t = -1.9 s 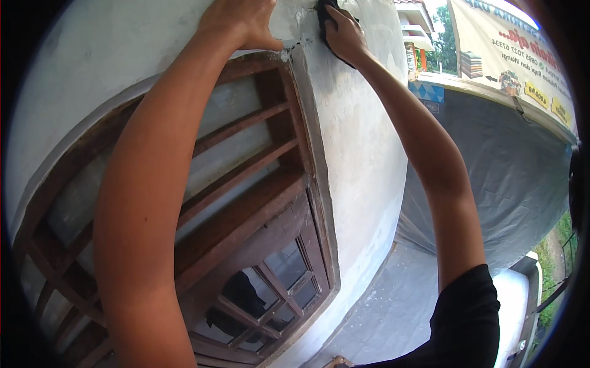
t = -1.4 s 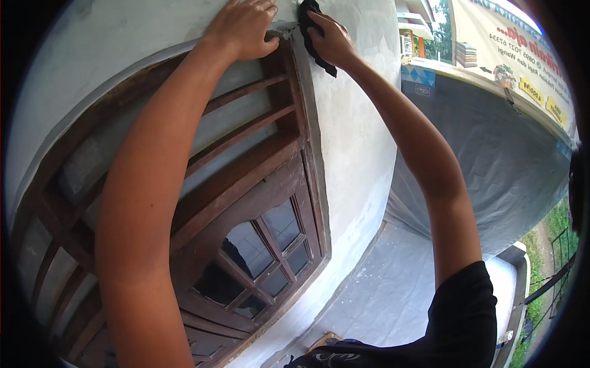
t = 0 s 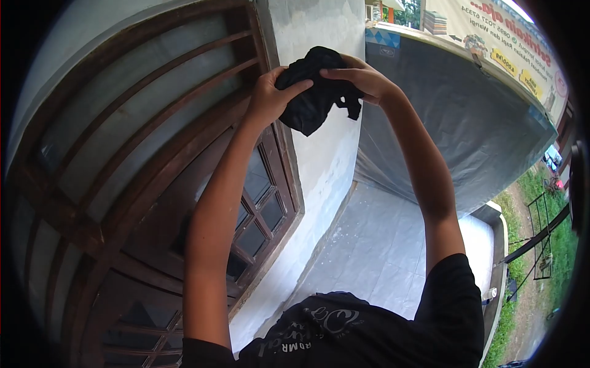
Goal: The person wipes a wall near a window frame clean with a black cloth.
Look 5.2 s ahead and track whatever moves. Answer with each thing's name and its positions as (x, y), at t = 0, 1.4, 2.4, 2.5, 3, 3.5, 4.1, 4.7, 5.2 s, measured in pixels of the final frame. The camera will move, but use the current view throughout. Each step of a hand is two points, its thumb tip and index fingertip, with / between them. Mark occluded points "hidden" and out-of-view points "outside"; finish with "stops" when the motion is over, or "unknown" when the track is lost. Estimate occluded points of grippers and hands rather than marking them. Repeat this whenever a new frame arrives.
black cloth: (313, 88) (308, 130) (338, 111) (337, 113) (304, 90) (330, 61) (319, 30) outside outside
left hand: (311, 83)/(303, 74) (290, 88)/(300, 91) (328, 127)/(314, 106) (336, 135)/(322, 116) (308, 95)/(298, 85) (292, 36)/(317, 67) outside outside outside
right hand: (321, 70)/(316, 64) (325, 147)/(339, 115) (344, 103)/(340, 92) (344, 101)/(339, 92) (319, 99)/(348, 63) (317, 70)/(341, 48) (323, 28)/(324, 21) outside (264, 1)/outside

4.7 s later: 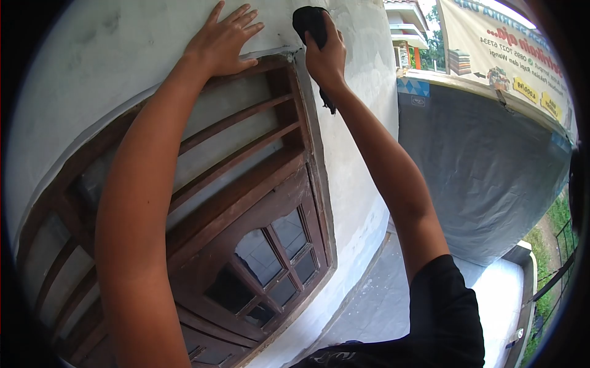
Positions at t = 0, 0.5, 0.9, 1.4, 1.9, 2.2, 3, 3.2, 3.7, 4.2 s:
black cloth: (311, 26) (299, 47) (308, 26) (309, 46) (300, 37) (314, 41) (310, 25) (295, 26) (309, 22) (303, 52)
right hand: (308, 34)/(323, 13) (303, 64)/(300, 38) (308, 40)/(311, 15) (309, 54)/(307, 31) (304, 50)/(301, 26) (317, 50)/(312, 28) (310, 38)/(306, 15) (299, 39)/(294, 15) (309, 36)/(304, 12) (308, 65)/(301, 40)

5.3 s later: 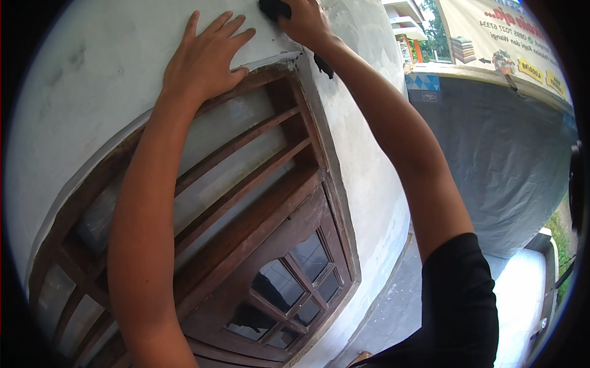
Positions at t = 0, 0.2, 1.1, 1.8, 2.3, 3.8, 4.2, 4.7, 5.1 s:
black cloth: (275, 9) (290, 30) (279, 19) (275, 8) (286, 30) (290, 26) (278, 0) (286, 16) outside
right hand: (283, 15)/outside (294, 43)/(286, 21) (287, 32)/(276, 9) (281, 20)/outside (290, 44)/(281, 17) (284, 31)/(282, 18) outside (280, 18)/(279, 5) outside

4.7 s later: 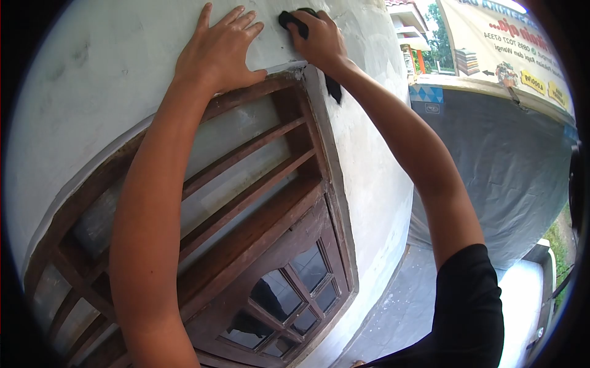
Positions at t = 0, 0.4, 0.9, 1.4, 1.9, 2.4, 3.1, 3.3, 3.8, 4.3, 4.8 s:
black cloth: (296, 23) (284, 0) outside (293, 25) (309, 31) (284, 6) (290, 13) outside outside (309, 12) (288, 8)
right hand: (290, 25)/(290, 12) (281, 2)/outside outside (286, 29)/(285, 15) outside (277, 10)/outside (282, 19)/(281, 4) outside outside outside (281, 12)/outside

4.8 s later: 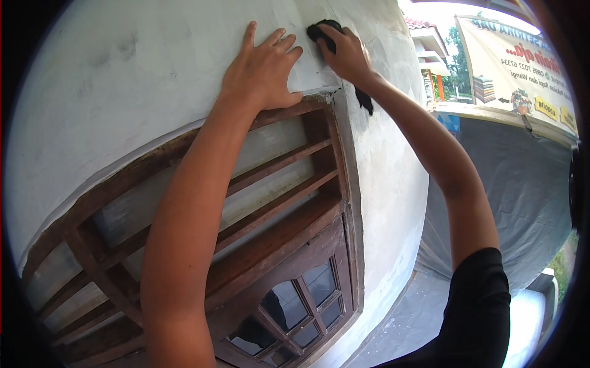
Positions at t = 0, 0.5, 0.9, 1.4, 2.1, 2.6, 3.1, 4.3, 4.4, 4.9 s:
black cloth: (324, 34) (330, 26) (322, 32) (339, 36) outside (316, 21) (335, 39) (315, 21) (328, 44) (342, 43)
left hand: (292, 91)/(295, 48) (293, 92)/(295, 48) (292, 91)/(294, 49) (299, 88)/(294, 49) (274, 68)/(271, 32) unknown
right hand: (317, 37)/(316, 23) outside (317, 37)/(313, 23) outside outside (316, 30)/(308, 11) outside (316, 27)/(310, 11) (327, 52)/(322, 34) (309, 0)/outside

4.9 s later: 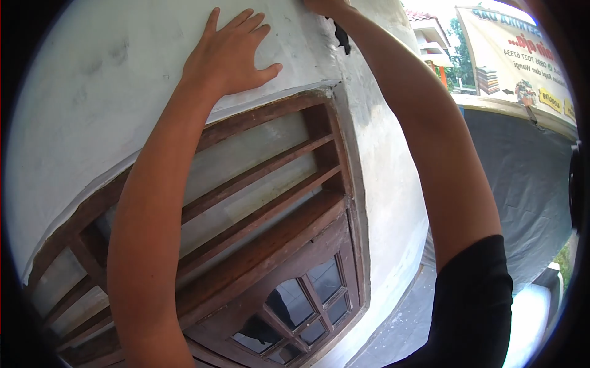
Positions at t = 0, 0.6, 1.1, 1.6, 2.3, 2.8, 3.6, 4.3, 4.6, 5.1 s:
black cloth: (341, 36) (327, 29) (329, 24) (320, 11) (335, 67) (340, 47) (367, 72) (383, 73) (338, 65) (322, 24)
right hand: outside (325, 35)/(322, 19) (328, 32)/(325, 17) (315, 10)/outside (335, 77)/(326, 57) (336, 55)/(338, 38) (364, 77)/(367, 64) (380, 72)/(383, 70) (336, 69)/(338, 53) (317, 19)/(316, 7)

